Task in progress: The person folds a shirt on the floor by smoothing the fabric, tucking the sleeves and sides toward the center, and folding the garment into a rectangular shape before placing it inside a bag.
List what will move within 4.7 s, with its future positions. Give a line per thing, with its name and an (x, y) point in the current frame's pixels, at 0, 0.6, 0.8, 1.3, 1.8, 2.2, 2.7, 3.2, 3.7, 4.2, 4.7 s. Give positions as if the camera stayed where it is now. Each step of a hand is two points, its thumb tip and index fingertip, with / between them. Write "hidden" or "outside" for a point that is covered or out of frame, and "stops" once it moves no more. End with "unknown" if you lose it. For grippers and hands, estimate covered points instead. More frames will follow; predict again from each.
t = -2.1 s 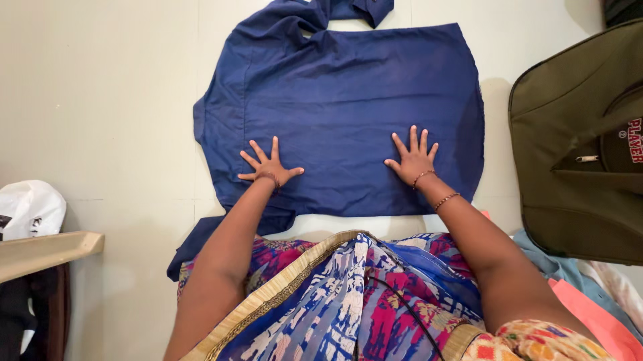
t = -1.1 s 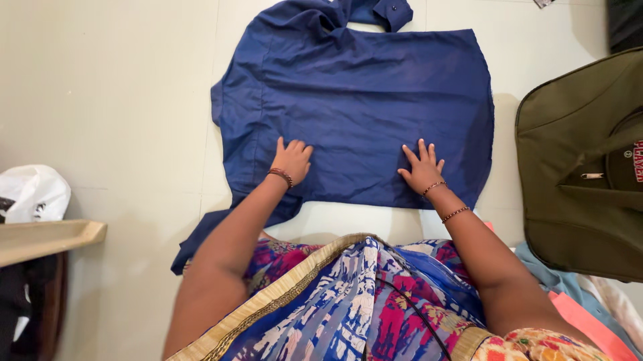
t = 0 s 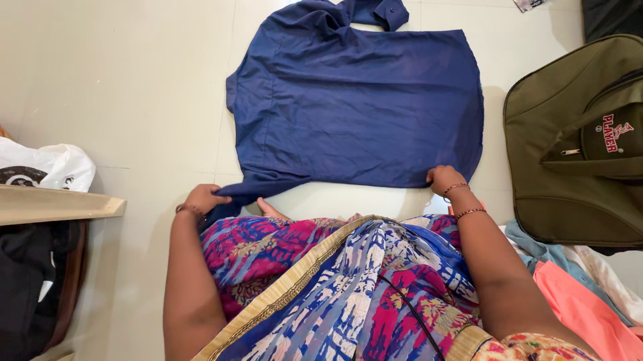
left hand: (229, 206)/(223, 201) (209, 227)/(209, 222) (200, 225)/(198, 222) (180, 197)/(184, 191) (250, 45)/(242, 12) (256, 141)/(238, 124) (258, 160)/(239, 152) (259, 118)/(251, 114) (259, 109)/(255, 107) (239, 166)/(227, 151) (244, 176)/(234, 164)
right hand: (436, 184)/(429, 181) (436, 190)/(428, 181) (447, 180)/(437, 173) (459, 180)/(448, 176) (468, 161)/(461, 154) (446, 166)/(464, 150) (451, 168)/(461, 159) (463, 147)/(465, 147) (463, 133)/(468, 134) (468, 178)/(480, 163) (473, 172)/(486, 167)

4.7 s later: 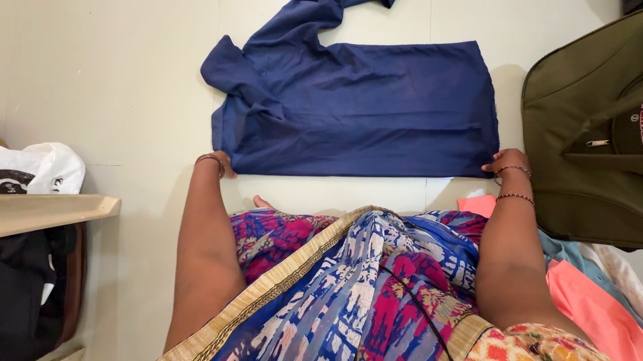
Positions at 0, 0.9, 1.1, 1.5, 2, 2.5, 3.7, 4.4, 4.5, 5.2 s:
left hand: (237, 178)/(227, 165) (246, 138)/(246, 142) (274, 165)/(268, 170) (240, 157)/(238, 156) (358, 161)/(355, 135) (355, 163)/(353, 136) (278, 142)/(259, 130) (339, 152)/(335, 128) (319, 147)/(311, 125) (348, 154)/(344, 129)
right hand: (481, 169)/(495, 163) (396, 174)/(401, 169) (398, 174)/(402, 169) (398, 173)/(403, 169) (398, 171)/(402, 167) (363, 172)/(360, 144) (437, 167)/(446, 139) (438, 166)/(448, 138) (439, 166)/(448, 138) (438, 160)/(449, 132)

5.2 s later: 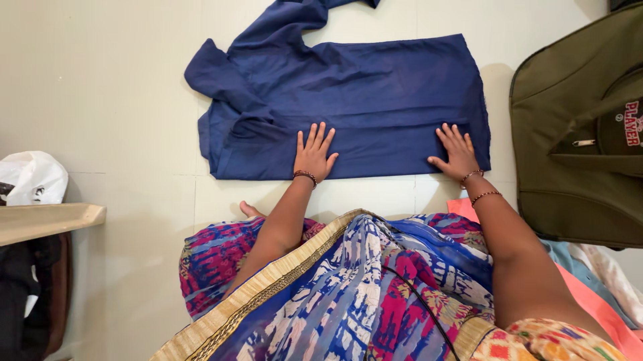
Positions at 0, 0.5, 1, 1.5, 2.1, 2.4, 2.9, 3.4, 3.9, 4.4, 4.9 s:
left hand: (337, 154)/(332, 129) (334, 156)/(329, 130) (334, 156)/(330, 130) (334, 157)/(330, 132) (299, 145)/(278, 126) (232, 140)/(209, 142) (345, 160)/(340, 134) (296, 151)/(286, 128) (256, 138)/(225, 132) (340, 156)/(336, 132) (336, 170)/(332, 141)
right hand: (428, 158)/(438, 129) (326, 167)/(327, 138) (404, 153)/(412, 123) (380, 147)/(389, 116) (352, 170)/(350, 141) (352, 169)/(348, 140) (353, 168)/(350, 139) (352, 168)/(349, 141) (352, 168)/(348, 139) (348, 167)/(347, 138) (404, 151)/(419, 127)

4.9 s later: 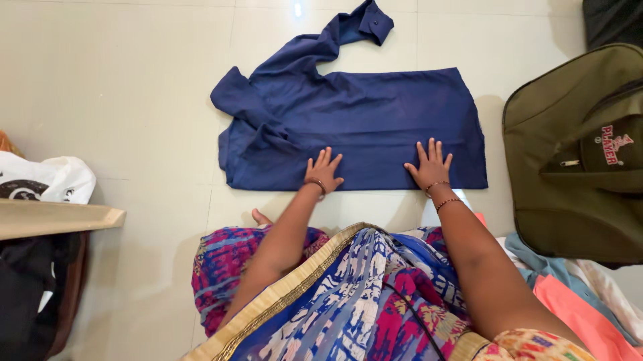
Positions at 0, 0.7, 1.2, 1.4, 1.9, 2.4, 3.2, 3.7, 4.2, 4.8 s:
left hand: (342, 180)/(339, 154) (277, 191)/(266, 185) (269, 175)/(259, 174) (272, 174)/(260, 173) (290, 170)/(279, 164) (288, 169)/(279, 157) (280, 170)/(274, 157) stops
right hand: (407, 165)/(421, 144) (394, 196)/(403, 183) (398, 201)/(407, 178) (396, 198)/(408, 177) (311, 138)/(314, 130) (270, 98)/(272, 89) (347, 127)/(350, 122) (343, 93)/(344, 88) (335, 112)/(335, 111) (401, 173)/(400, 177)

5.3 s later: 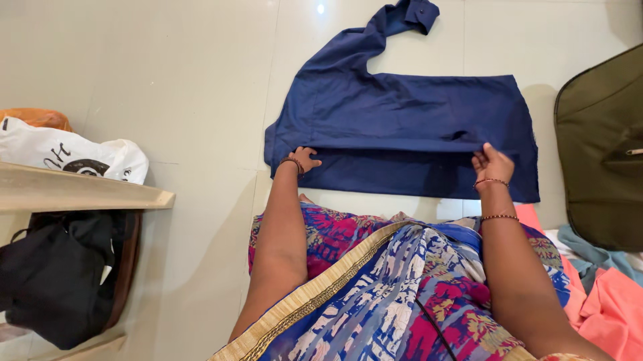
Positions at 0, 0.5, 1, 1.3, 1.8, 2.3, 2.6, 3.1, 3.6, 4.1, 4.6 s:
left hand: (320, 165)/(312, 153) (315, 163)/(308, 145) (294, 157)/(297, 152) (296, 161)/(298, 161) (299, 171)/(303, 170) (297, 180)/(300, 176) (312, 173)/(311, 170) (356, 146)/(359, 141) (351, 136)/(347, 134) (344, 137)/(345, 129) (365, 155)/(369, 144)
right hand: (486, 143)/(486, 146) (483, 161)/(486, 165) (502, 161)/(503, 149) (488, 167)/(494, 161) (507, 169)/(512, 162) (502, 195)/(507, 191) (498, 185)/(516, 188) (495, 172)/(509, 164) (511, 168)/(520, 156) (509, 165)/(516, 162) (522, 151)/(546, 135)

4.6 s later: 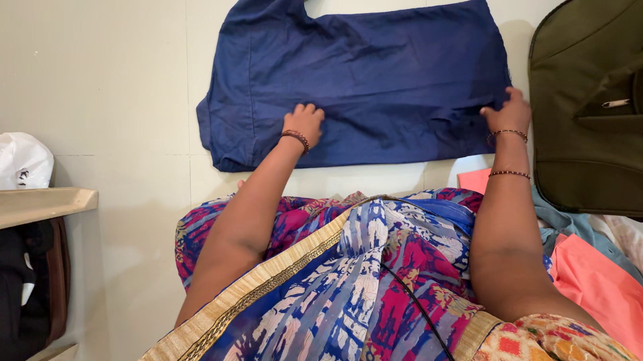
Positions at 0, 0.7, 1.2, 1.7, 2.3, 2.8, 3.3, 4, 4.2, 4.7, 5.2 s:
left hand: (318, 131)/(321, 118) (296, 123)/(307, 114) (300, 108)/(296, 102) (293, 102)/(297, 88) (327, 133)/(313, 106) (307, 110)/(291, 81) (340, 129)/(335, 101) (329, 125)/(322, 100) (295, 117)/(278, 100) (339, 118)/(330, 93) (309, 119)/(299, 97)
right hand: (485, 111)/(509, 91) (470, 132)/(480, 108) (481, 120)/(492, 109) (480, 122)/(495, 109) (475, 124)/(487, 113) (476, 123)/(486, 119) (479, 97)/(489, 86) (361, 137)/(359, 107) (360, 137)/(359, 107) (361, 137)/(360, 106) (400, 110)/(412, 83)

